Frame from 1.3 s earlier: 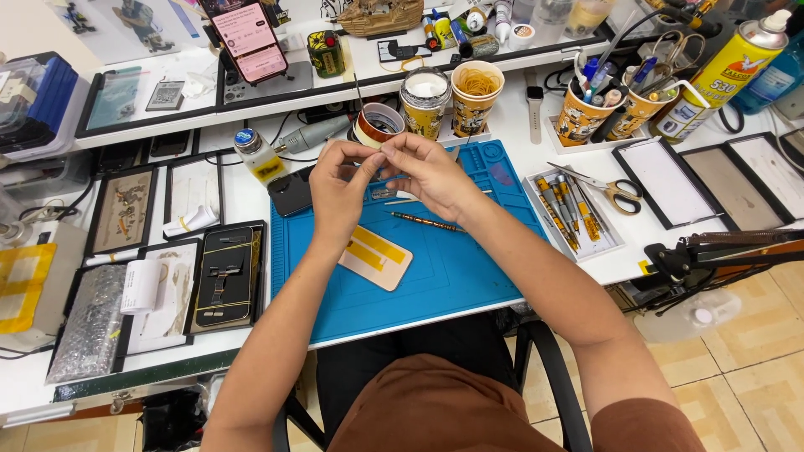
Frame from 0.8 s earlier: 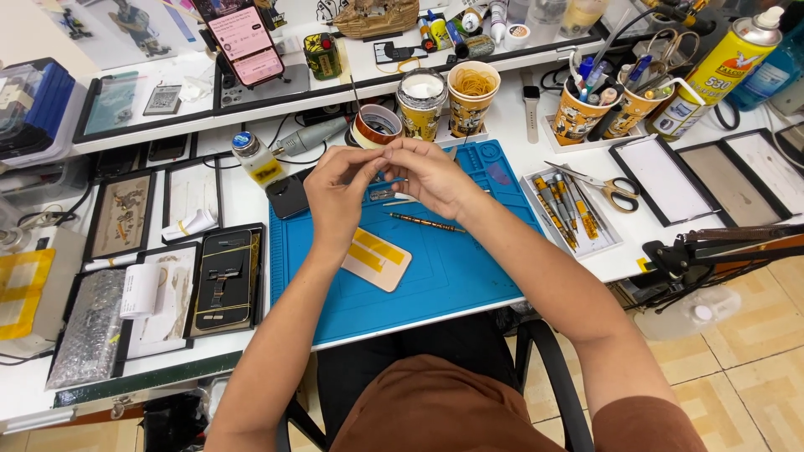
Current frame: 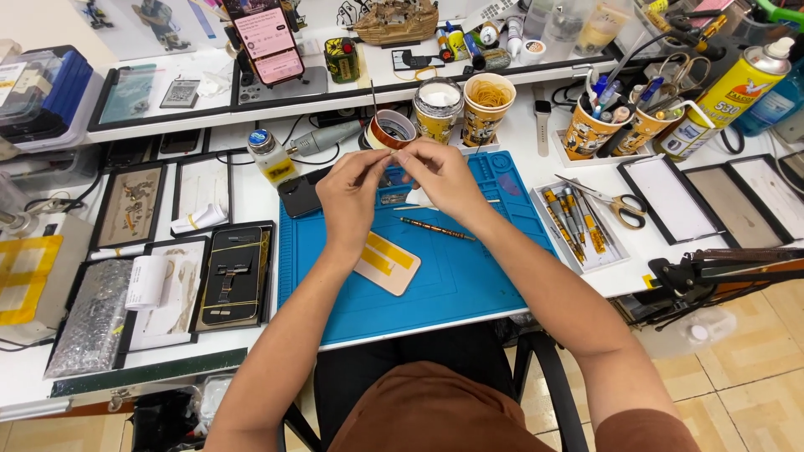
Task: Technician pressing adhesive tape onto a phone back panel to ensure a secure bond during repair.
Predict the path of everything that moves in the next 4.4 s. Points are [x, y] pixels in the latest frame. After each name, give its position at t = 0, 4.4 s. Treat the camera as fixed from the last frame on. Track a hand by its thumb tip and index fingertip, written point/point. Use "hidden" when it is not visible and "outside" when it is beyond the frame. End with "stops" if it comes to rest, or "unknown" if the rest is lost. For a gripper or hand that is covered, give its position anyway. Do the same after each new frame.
left hand: [387, 159]/[390, 151] [400, 173]/[404, 161]
right hand: [402, 154]/[394, 164] [440, 252]/[439, 257]

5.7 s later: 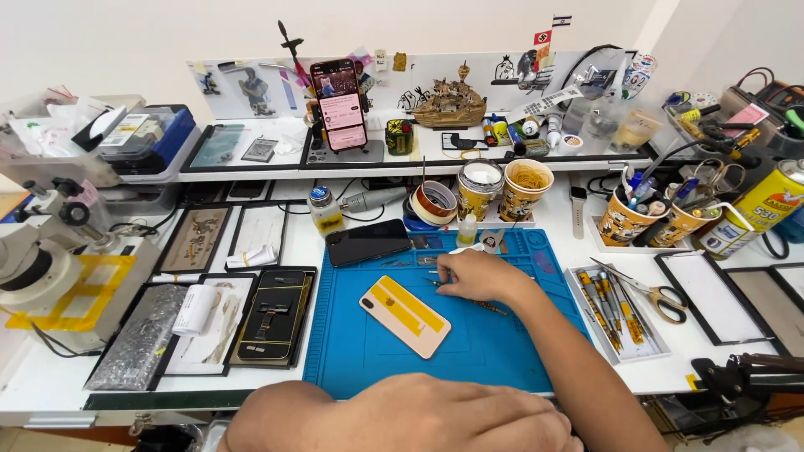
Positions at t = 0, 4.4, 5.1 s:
left hand: outside/[572, 431] outside outside/[166, 448]
right hand: [438, 294]/[443, 284] [434, 284]/[426, 278] [381, 338]/[397, 283]

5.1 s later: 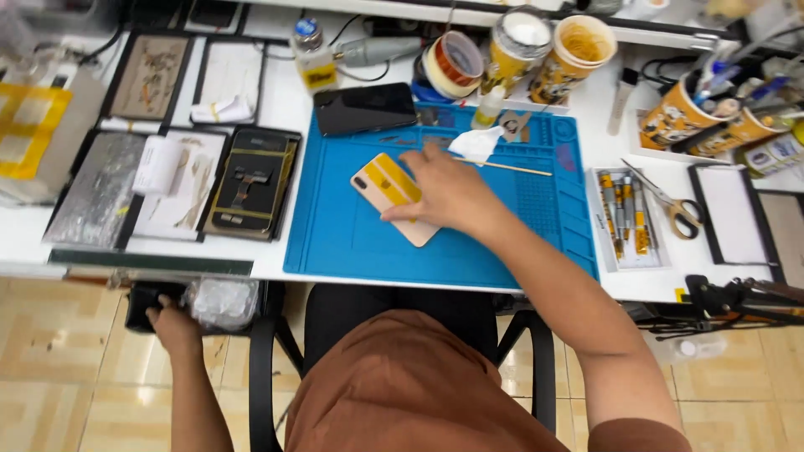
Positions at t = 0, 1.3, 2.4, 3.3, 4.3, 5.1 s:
gold phone with yellow tape strips: [397, 198] [450, 99] [373, 67] [385, 75] [404, 97] [390, 77]
left hand: [187, 307]/[160, 296] [420, 64]/[459, 57] [320, 44]/[385, 21] [340, 40]/[405, 25] [382, 53]/[423, 65] [341, 42]/[411, 29]
right hand: [381, 222]/[404, 161] [465, 90]/[469, 78] [420, 137]/[395, 115] [429, 135]/[401, 114] [421, 152]/[396, 130] [431, 130]/[414, 100]

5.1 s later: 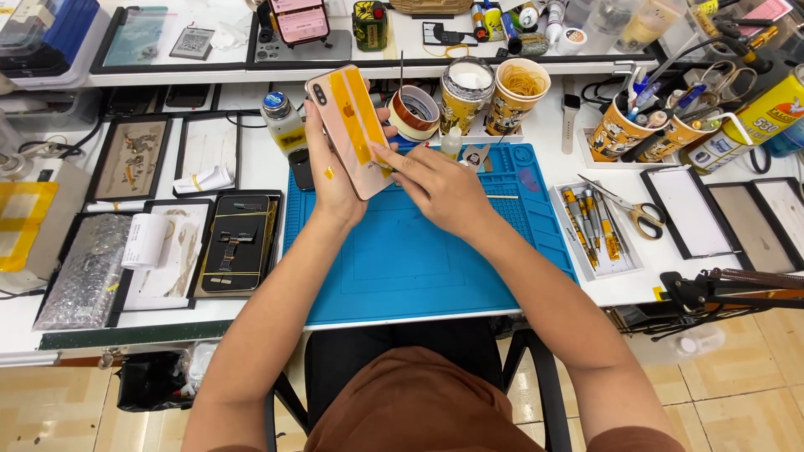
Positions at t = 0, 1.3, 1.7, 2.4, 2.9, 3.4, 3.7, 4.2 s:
gold phone with yellow tape strips: [353, 132] [373, 142] [369, 142] [353, 135] [356, 135] [354, 133] [364, 138] [367, 140]
small yellow tape scraps: [329, 173] hidden hidden [334, 173] [335, 173] [331, 170] [341, 174] [346, 171]
left hand: [305, 110]/[366, 89] [341, 115]/[386, 111] [338, 113]/[379, 109] [312, 114]/[370, 100] [313, 110]/[372, 95] [311, 106]/[371, 95] [323, 109]/[381, 100] [333, 111]/[378, 103]
right hand: [397, 173]/[377, 149] [391, 195]/[371, 184] [392, 196]/[374, 186] [392, 181]/[369, 157] [396, 178]/[373, 156] [403, 180]/[374, 164] stops

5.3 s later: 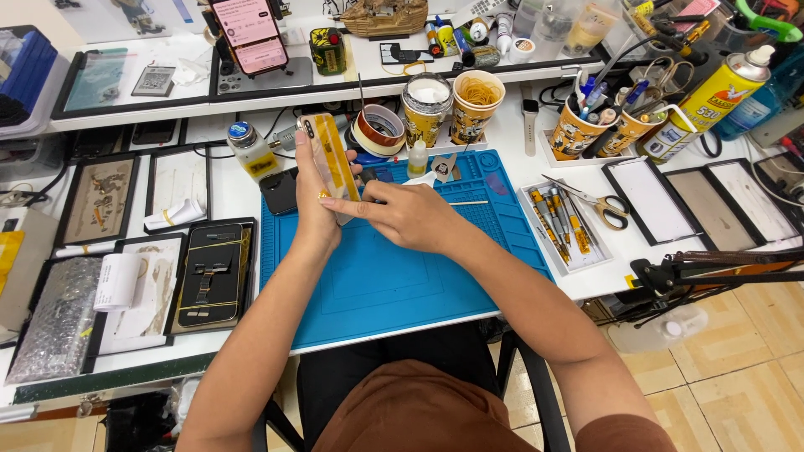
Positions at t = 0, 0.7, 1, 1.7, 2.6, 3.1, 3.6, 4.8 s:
small yellow tape scraps: [324, 195] [300, 200] [305, 202] [309, 200] [320, 201] [315, 197] [296, 200] [316, 203]
left hand: [298, 141]/[328, 138] [267, 145]/[328, 122] [275, 143]/[334, 126] [284, 143]/[337, 126] [305, 143]/[348, 135] [301, 140]/[349, 133] [270, 142]/[332, 122] [299, 145]/[349, 137]
right hand: [368, 212]/[329, 204] [365, 187]/[357, 182] [365, 187]/[361, 187] [374, 192]/[344, 181] [358, 208]/[329, 202] [363, 204]/[330, 191] [363, 192]/[340, 166] [357, 214]/[328, 208]

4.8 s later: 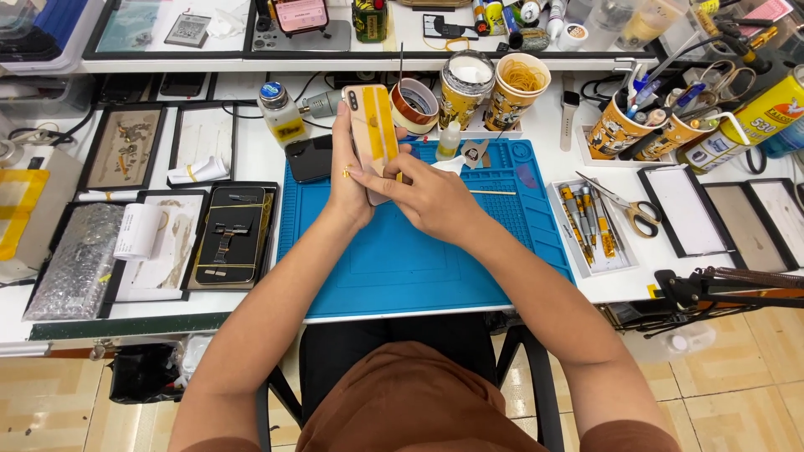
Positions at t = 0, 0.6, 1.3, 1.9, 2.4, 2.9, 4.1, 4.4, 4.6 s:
gold phone with yellow tape strips: [371, 141] [356, 129] [366, 133] stops
small yellow tape scraps: [347, 173] [330, 168] [339, 171] [343, 173] [351, 175] [350, 173] stops
left hand: [338, 110]/[387, 108] [309, 103]/[371, 89] [324, 105]/[386, 98] [334, 107]/[390, 101] [346, 110]/[387, 106] [343, 108]/[388, 102] [329, 105]/[387, 98] [334, 105]/[390, 99] [337, 104]/[389, 99]
right hand: [390, 189]/[362, 180] [405, 164]/[381, 138] [407, 166]/[379, 150] [411, 161]/[383, 143] [392, 188]/[367, 178] [392, 186]/[365, 176] [400, 165]/[383, 150] [403, 167]/[378, 149] [407, 170]/[378, 154]

